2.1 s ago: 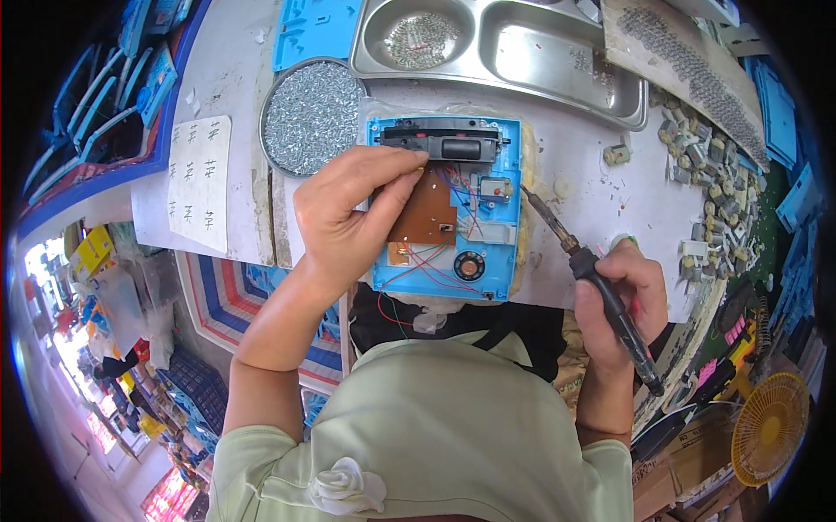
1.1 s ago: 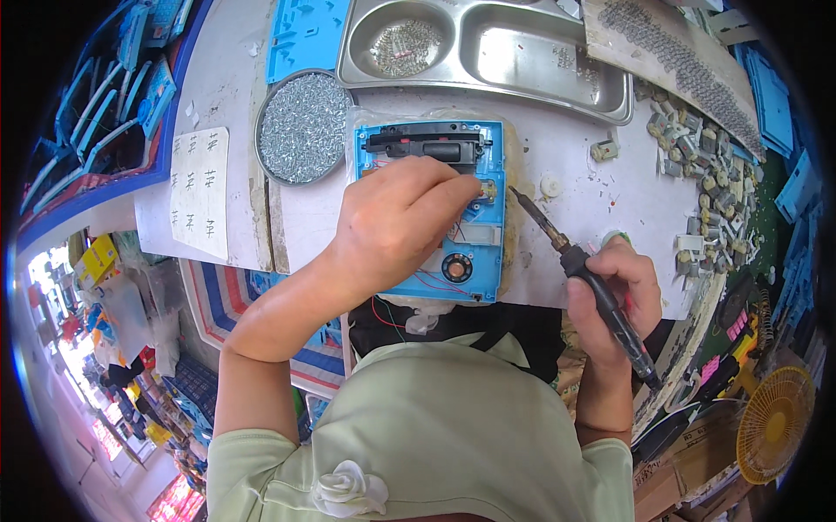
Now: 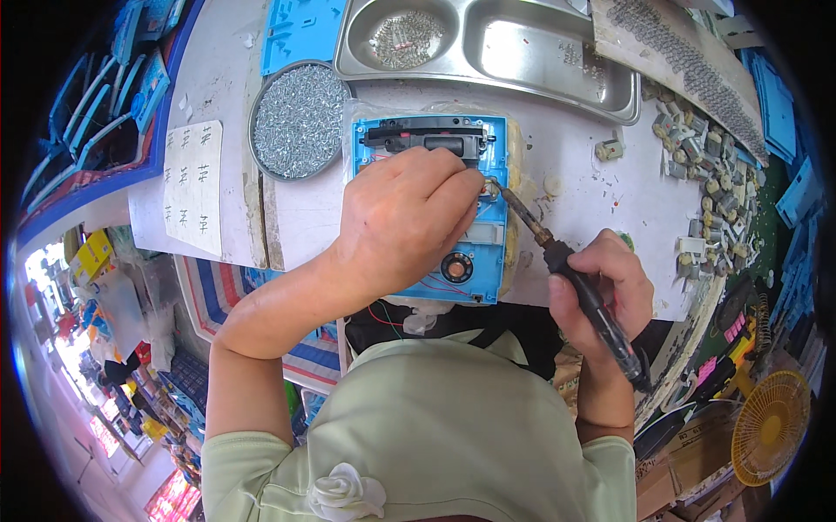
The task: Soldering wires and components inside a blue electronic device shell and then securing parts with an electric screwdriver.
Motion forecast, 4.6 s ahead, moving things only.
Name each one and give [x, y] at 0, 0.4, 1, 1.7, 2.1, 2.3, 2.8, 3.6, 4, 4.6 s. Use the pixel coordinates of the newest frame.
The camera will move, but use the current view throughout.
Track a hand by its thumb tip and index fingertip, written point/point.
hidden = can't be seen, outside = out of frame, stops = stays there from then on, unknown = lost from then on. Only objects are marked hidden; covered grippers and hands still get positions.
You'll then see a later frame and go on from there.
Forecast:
black soldering iron: [570, 271] [575, 279] [576, 278] [578, 275] [588, 281] [589, 281] [593, 273] [478, 124] [463, 131] [494, 126]
thin red wire: [422, 179] [422, 179] [422, 179] [422, 179] [422, 179] [422, 179] [422, 179] [445, 170] [446, 163] [454, 161]
left hand: [459, 196]/[476, 180] [459, 194]/[475, 180] [456, 196]/[473, 179] [429, 228]/[461, 207] [442, 234]/[465, 215] [451, 230]/[460, 219] [391, 202]/[395, 193] [434, 172]/[429, 166] [431, 164]/[437, 149] [433, 169]/[430, 157]
right hand: [546, 271]/[574, 255] [551, 279]/[579, 268] [554, 278]/[581, 267] [555, 276]/[586, 263] [563, 279]/[595, 268] [565, 278]/[600, 270] [569, 273]/[605, 260] [444, 161]/[450, 84] [456, 175]/[432, 121] [457, 164]/[455, 106]

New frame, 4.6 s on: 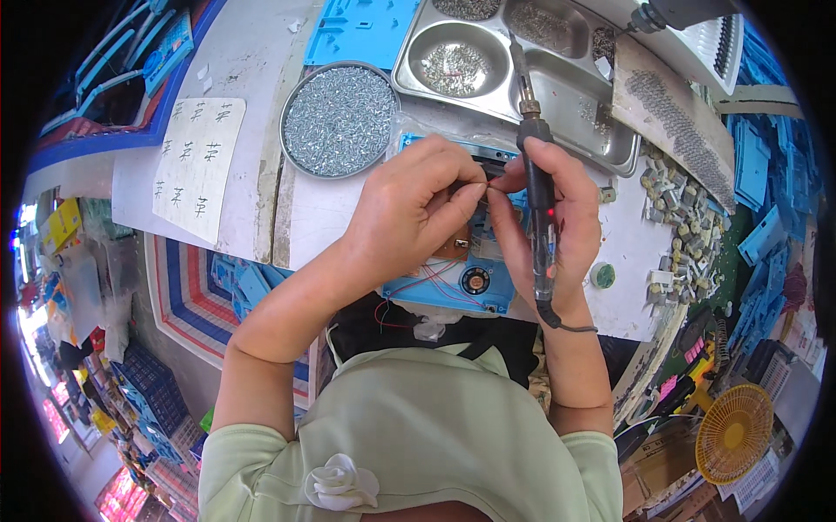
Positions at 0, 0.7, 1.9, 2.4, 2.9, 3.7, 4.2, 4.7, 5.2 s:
black soldering iron: [538, 167] [568, 263] [549, 274] [579, 241] [531, 172] [498, 177] [590, 225] [550, 264] [551, 257]
thin red wire: [487, 188] [472, 193] [466, 190] [454, 197] [461, 197] stops
left hand: [473, 192]/[472, 181] [458, 201]/[454, 194] [456, 194]/[449, 191] [456, 194]/[449, 191] [458, 201]/[450, 194] [456, 200]/[442, 192] [456, 195]/[445, 190] stops
right hand: [493, 191]/[519, 146] [551, 277]/[579, 249] [531, 285]/[550, 264] [549, 267]/[584, 222] [505, 191]/[517, 144] [487, 197]/[475, 146] [561, 240]/[590, 198] [533, 262]/[543, 241] [530, 254]/[541, 231]

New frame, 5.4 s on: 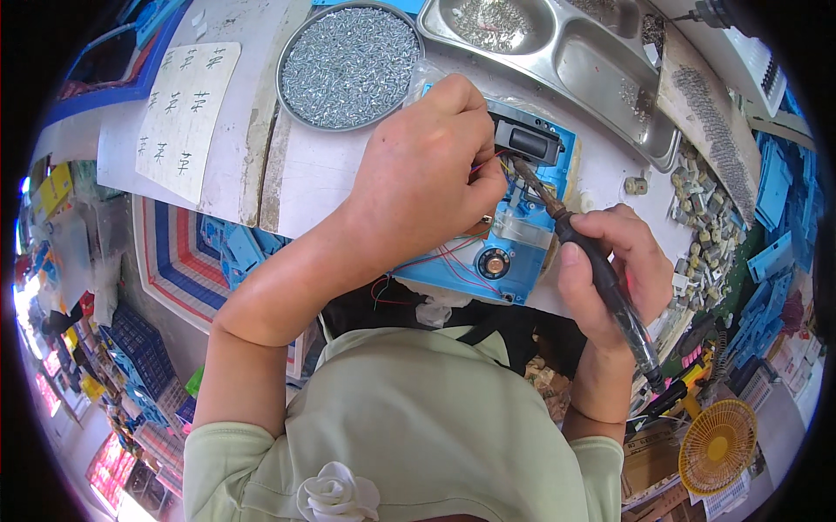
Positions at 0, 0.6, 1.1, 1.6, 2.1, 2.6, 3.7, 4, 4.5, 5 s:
black soldering iron: [587, 249] [586, 247] [610, 288] [623, 290] [638, 297] [642, 306] [569, 331] [583, 346] [590, 337] [579, 332]
left hand: [485, 159]/[471, 156] [484, 160]/[470, 156] [483, 159]/[473, 155] [483, 165]/[473, 156] [503, 234]/[510, 224] [493, 233]/[503, 225] [482, 249]/[491, 242] [479, 249]/[492, 241] [477, 254]/[493, 242] [470, 268]/[488, 248]
right hand: [561, 242]/[579, 219] [563, 243]/[586, 217] [593, 291]/[620, 268] [610, 297]/[637, 273] [623, 302]/[649, 280] [629, 316]/[651, 291] [553, 326]/[566, 309] [566, 342]/[584, 324] [571, 339]/[592, 316] [559, 330]/[575, 310]

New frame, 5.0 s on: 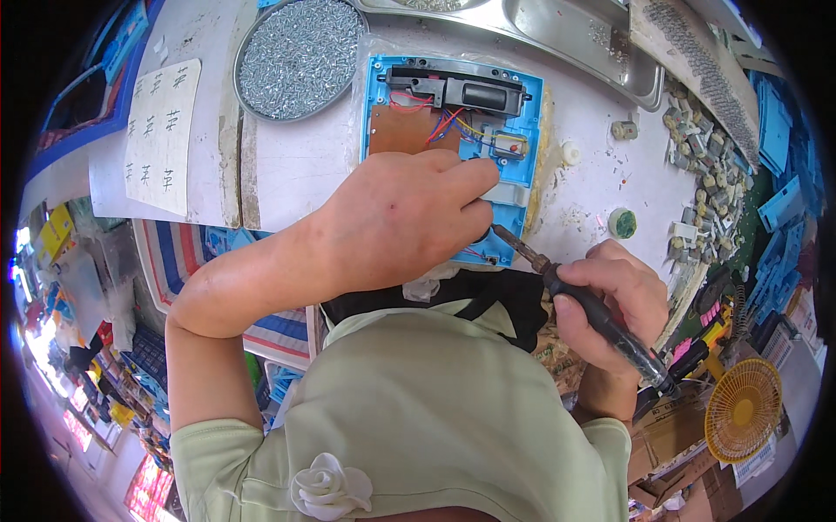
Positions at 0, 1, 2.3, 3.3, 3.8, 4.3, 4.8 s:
black soldering iron: [576, 294] [732, 385] hidden hidden hidden hidden hidden
thin yellow wire: [468, 128] hidden [484, 136] hidden hidden [466, 135] hidden
left hand: [453, 237]/[466, 213] [441, 224]/[448, 212] [436, 179]/[472, 164] [468, 175]/[505, 151] [469, 174]/[506, 150] [394, 163]/[430, 144] [450, 184]/[483, 171]
right hand: [555, 293]/[568, 269] [737, 389]/[732, 395] [511, 156]/[543, 161] [529, 143]/[542, 164] [526, 144]/[538, 165] [498, 239]/[515, 223] [531, 194]/[548, 187]

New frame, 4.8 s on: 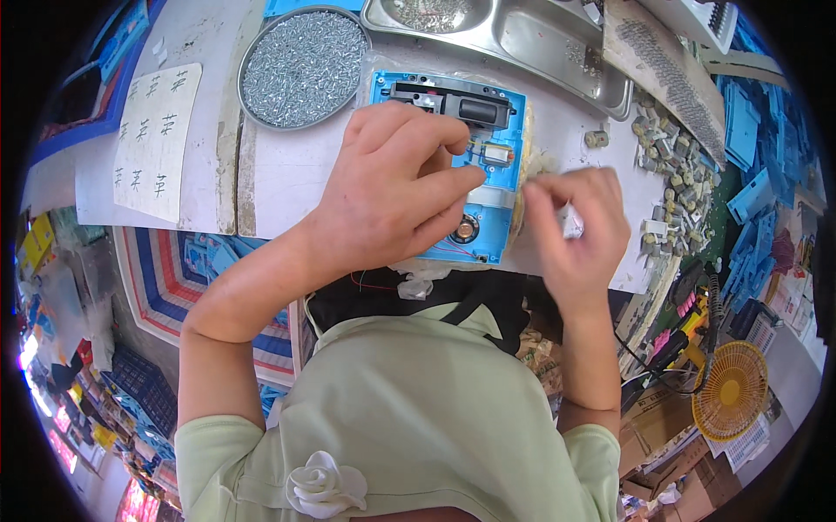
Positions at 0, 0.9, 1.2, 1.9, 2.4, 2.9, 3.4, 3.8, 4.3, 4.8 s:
blue plastic back cover: hidden hidden hidden [456, 100] [338, 54] [404, 78] [454, 162] [438, 171] [431, 166] [431, 166]
left hand: [443, 191]/[474, 178] [443, 172]/[480, 143] [446, 182]/[479, 147] [352, 5]/[407, 33] [254, 70]/[293, 53] [352, 95]/[370, 69] [420, 174]/[397, 75] [383, 197]/[361, 137] [289, 90]/[285, 83] [293, 75]/[286, 77]
right hand: [514, 199]/[530, 192] [742, 142]/[745, 142] [732, 188]/[741, 206] [577, 114]/[578, 41] [496, 143]/[514, 130] [540, 159]/[562, 100] [501, 231]/[527, 180] [486, 233]/[489, 180] [500, 199]/[480, 163] [325, 43]/[335, 36]

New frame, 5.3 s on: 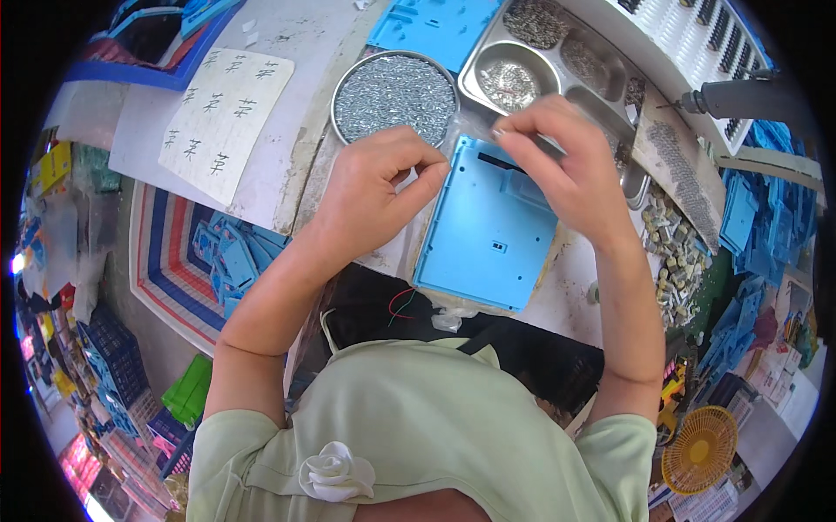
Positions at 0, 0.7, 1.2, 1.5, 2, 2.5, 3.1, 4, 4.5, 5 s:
blue plastic back cover: [490, 224] [495, 226] [524, 228] stops
small silver screw: [498, 132] [545, 226] [550, 257] [555, 253] [561, 258] [566, 246] [557, 241] [555, 241] hidden hidden
left hand: [434, 172]/[434, 170] [470, 195]/[464, 179] [524, 264]/[548, 254] [531, 252]/[550, 245] [556, 166]/[550, 156] [549, 169]/[544, 159] [552, 169]/[547, 161] [496, 268]/[506, 261] [491, 286]/[519, 272] [471, 223]/[488, 204]
right hand: [507, 142]/[506, 132] [544, 232]/[550, 222] [544, 263]/[551, 252] [545, 262]/[551, 253] [553, 266]/[563, 259] [564, 253]/[576, 246] [557, 249]/[567, 241] [551, 261]/[559, 248] [549, 256]/[546, 228] [626, 220]/[638, 203]

